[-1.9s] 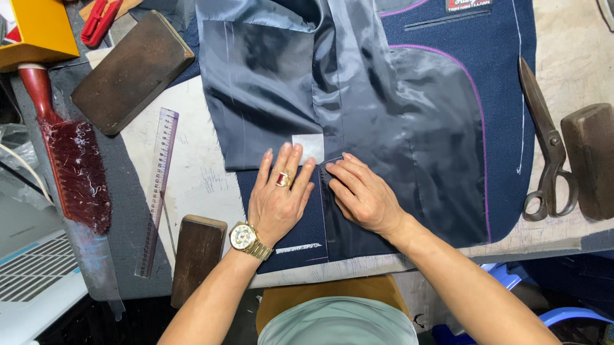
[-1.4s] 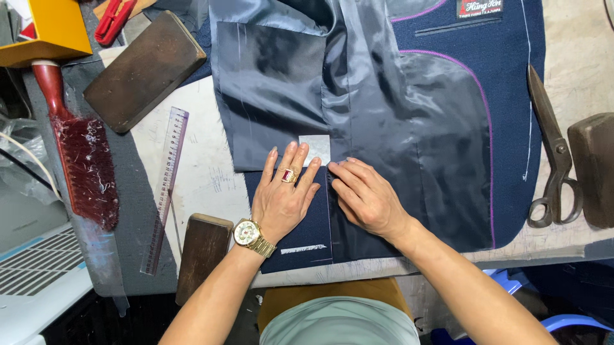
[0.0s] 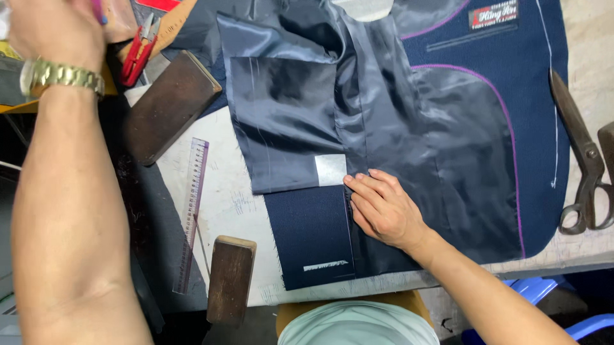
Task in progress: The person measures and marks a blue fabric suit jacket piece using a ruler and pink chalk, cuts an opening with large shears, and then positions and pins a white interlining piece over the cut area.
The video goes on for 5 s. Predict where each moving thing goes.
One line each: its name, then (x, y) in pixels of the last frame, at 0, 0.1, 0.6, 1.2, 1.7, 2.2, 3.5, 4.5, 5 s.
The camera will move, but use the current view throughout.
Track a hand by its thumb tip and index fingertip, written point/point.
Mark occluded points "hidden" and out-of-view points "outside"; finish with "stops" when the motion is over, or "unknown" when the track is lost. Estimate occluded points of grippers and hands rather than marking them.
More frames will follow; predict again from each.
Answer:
pink triangular tailor's chalk: (98, 10) (73, 5) (337, 187) (318, 173) (214, 194) (209, 199) stops
navy jacket piece with grey satin lining: (389, 139) (389, 139) (389, 139) (389, 139) (389, 139) (377, 133) (379, 113) (388, 126) (390, 123)
left hand: (91, 12)/(81, 25) (74, 16)/(70, 38) (331, 193)/(338, 185) (329, 189)/(342, 184) (213, 192)/(200, 186) (254, 248)/(253, 238) (349, 271)/(359, 275) (366, 266)/(379, 268) (211, 154)/(185, 129)
right hand: (350, 201)/(351, 197) (351, 200)/(352, 195) (350, 200)/(353, 195) (351, 201)/(353, 196) (340, 192)/(348, 188) (298, 88)/(300, 103) (355, 116)/(357, 89) (317, 29)/(337, 38) (242, 54)/(254, 42)

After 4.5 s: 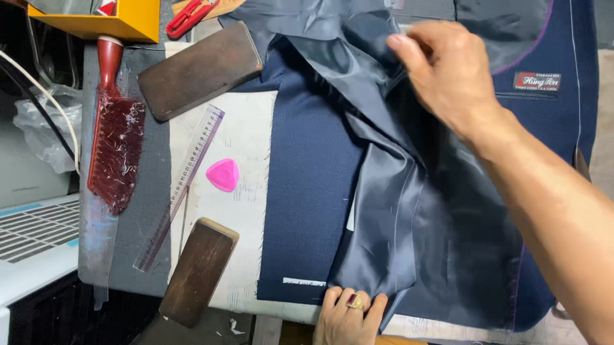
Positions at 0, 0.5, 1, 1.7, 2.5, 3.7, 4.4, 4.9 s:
navy jacket piece with grey satin lining: (417, 158) (419, 156) (418, 156) (421, 151) (419, 142) (416, 155) (420, 160) (411, 154)
wide dark wooden block: (200, 72) (200, 72) (181, 71) (163, 108) stops
left hand: (367, 291)/(380, 297) (248, 125)/(233, 91) (201, 103)/(157, 44) (326, 265)/(326, 247) (361, 288)/(350, 285) (349, 234)/(342, 240) (374, 230)/(363, 236) (349, 220)/(340, 232)
right hand: (390, 39)/(404, 54) (309, 42)/(324, 34) outside/(378, 7) (447, 92)/(466, 75) (505, 67)/(501, 79) (447, 214)/(457, 210) (445, 141)/(462, 121) (375, 153)/(375, 130)

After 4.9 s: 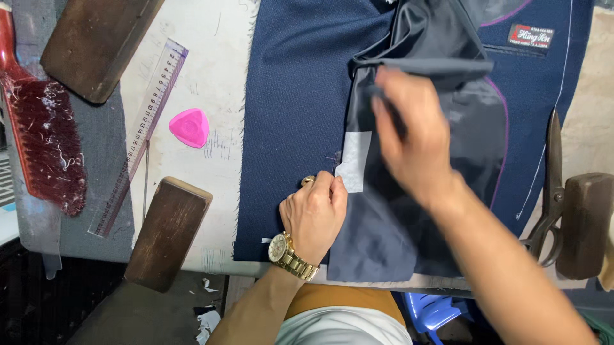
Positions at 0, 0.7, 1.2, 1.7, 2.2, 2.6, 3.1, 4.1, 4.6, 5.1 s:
pink triangular tailor's chalk: (190, 127) (190, 127) (190, 127) (190, 127) (190, 127) (190, 127) (190, 127) (196, 126) (325, 156) (341, 154)
left hand: (335, 179)/(326, 191) (329, 175)/(321, 191) (329, 172)/(321, 190) (337, 178)/(323, 193) (335, 183)/(338, 167) (338, 187)/(337, 166) (331, 183)/(332, 165) (214, 132)/(183, 113) (325, 164)/(328, 145) (340, 159)/(350, 143)
right hand: (372, 105)/(374, 78) (343, 183)/(343, 176) (339, 187)/(340, 180) (340, 186)/(341, 179) (343, 175)/(344, 169) (342, 182)/(341, 175) (337, 186)/(338, 179) (336, 185)/(341, 181) stops

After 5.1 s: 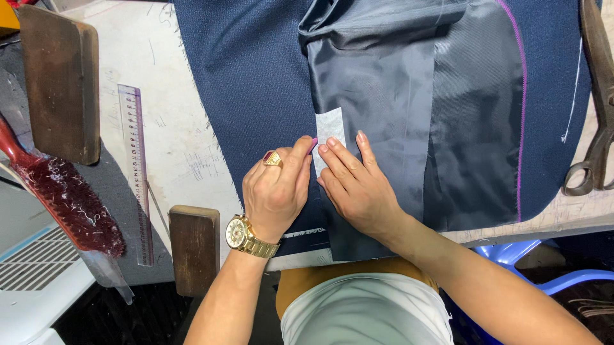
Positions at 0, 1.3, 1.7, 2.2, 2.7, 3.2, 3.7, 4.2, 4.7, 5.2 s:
pink triangular tailor's chalk: (313, 143) (272, 151) (272, 151) (272, 151) (274, 146) (317, 258) (326, 257) (322, 258) (166, 199) hidden
navy jacket piece with grey satin lining: (384, 77) (388, 69) (392, 65) (388, 65) (391, 78) stops
left hand: (306, 153)/(309, 134) (356, 258)/(357, 256) (355, 277)/(361, 266) (343, 285)/(349, 271) (290, 158)/(244, 136) (314, 265)/(321, 259) (323, 263)/(322, 262) (316, 262)/(310, 264) (161, 202)/(163, 193) outside
right hand: (316, 175)/(323, 169) (324, 194)/(320, 174) (324, 228)/(317, 177) (327, 255)/(311, 179) (334, 249)/(308, 177) (338, 247)/(307, 175) (337, 248)/(303, 176) (337, 247)/(303, 176) (337, 257)/(339, 215) (428, 239)/(445, 223)

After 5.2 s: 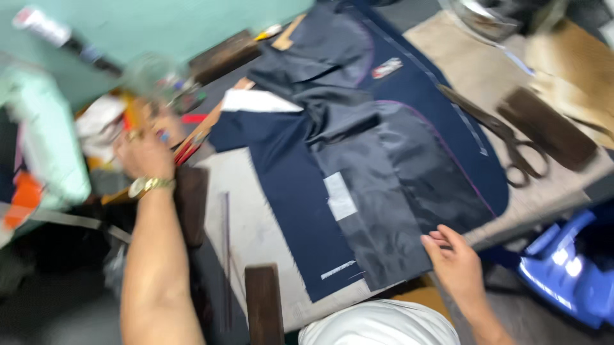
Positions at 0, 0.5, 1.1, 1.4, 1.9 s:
navy jacket piece with grey satin lining: (365, 149) (338, 143) (344, 157) (341, 165) (362, 168)
left hand: (159, 136)/(152, 111) (373, 164)/(407, 150) (269, 207)/(271, 199) (287, 265)/(294, 254) (354, 295)/(348, 282)
right hand: (426, 241)/(438, 230) (399, 253)/(416, 239) (357, 295)/(349, 289) (453, 207)/(456, 202) (515, 168)/(512, 148)

